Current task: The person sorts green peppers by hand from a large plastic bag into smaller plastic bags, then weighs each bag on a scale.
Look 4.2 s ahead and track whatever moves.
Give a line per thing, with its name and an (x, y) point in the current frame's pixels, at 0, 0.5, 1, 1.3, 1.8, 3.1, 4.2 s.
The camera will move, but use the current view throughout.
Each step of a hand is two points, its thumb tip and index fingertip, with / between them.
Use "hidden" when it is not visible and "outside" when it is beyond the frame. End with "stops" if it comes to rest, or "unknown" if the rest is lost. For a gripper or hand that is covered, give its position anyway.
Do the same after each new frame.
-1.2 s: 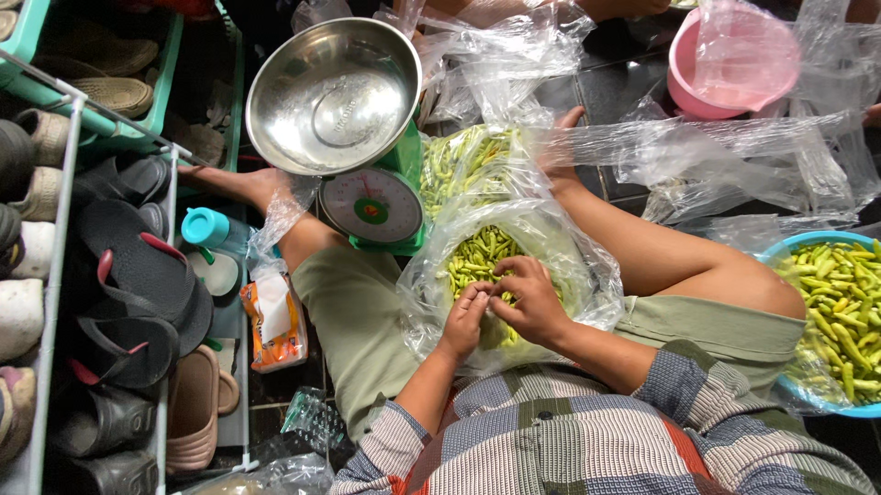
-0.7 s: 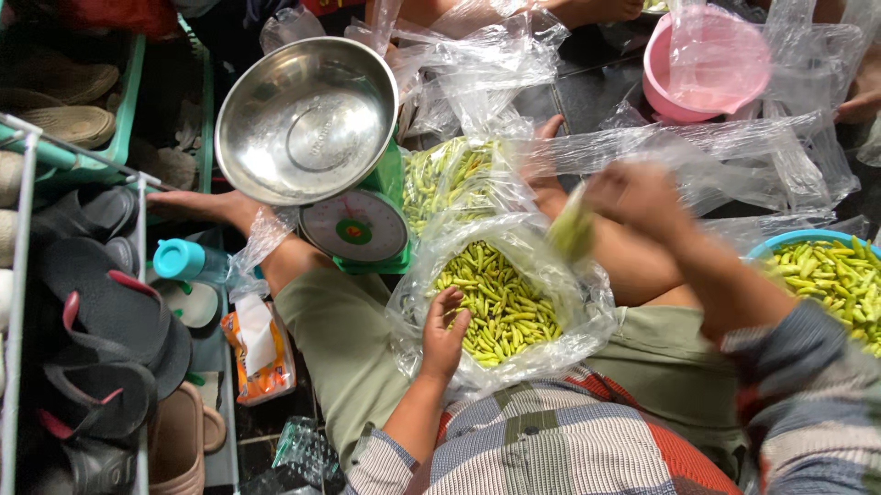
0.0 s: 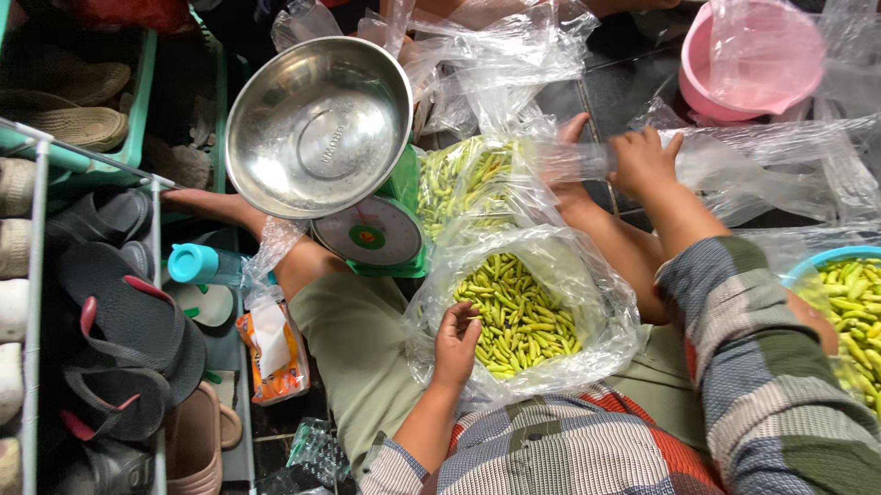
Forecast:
small empty clear plastic bag: (585, 159) (493, 279) (492, 318) (494, 318) (483, 328) (480, 343) (484, 333)
left hand: (477, 322)/(467, 303) (535, 377)/(483, 324) (486, 360)/(462, 339) (489, 359)/(480, 347) (483, 354)/(475, 350) (482, 369)/(478, 353) (484, 349)/(473, 335)
right hand: (607, 173)/(611, 146) (510, 272)/(512, 259) (490, 377)/(481, 347) (500, 347)/(497, 327) (488, 384)/(492, 347) (512, 337)/(502, 336) (500, 328)/(502, 338)

